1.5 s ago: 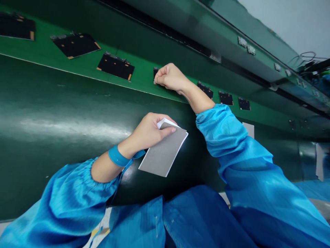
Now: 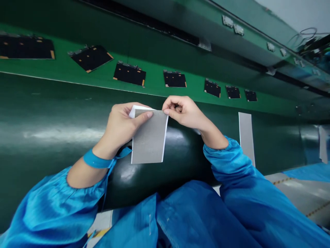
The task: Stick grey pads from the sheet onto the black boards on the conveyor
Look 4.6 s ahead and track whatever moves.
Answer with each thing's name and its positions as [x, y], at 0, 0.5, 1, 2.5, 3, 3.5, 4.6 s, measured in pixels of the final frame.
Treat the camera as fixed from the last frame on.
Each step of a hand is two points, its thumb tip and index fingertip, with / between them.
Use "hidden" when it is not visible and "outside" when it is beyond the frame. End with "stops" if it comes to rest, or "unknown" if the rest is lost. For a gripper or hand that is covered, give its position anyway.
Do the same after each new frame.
small grey pad: [164, 112] [164, 112] [160, 87] [165, 87] hidden hidden hidden
right hand: [161, 113]/[165, 115] [163, 111]/[162, 105] [153, 84]/[159, 73] [162, 87]/[165, 75] [170, 90]/[173, 78] unknown

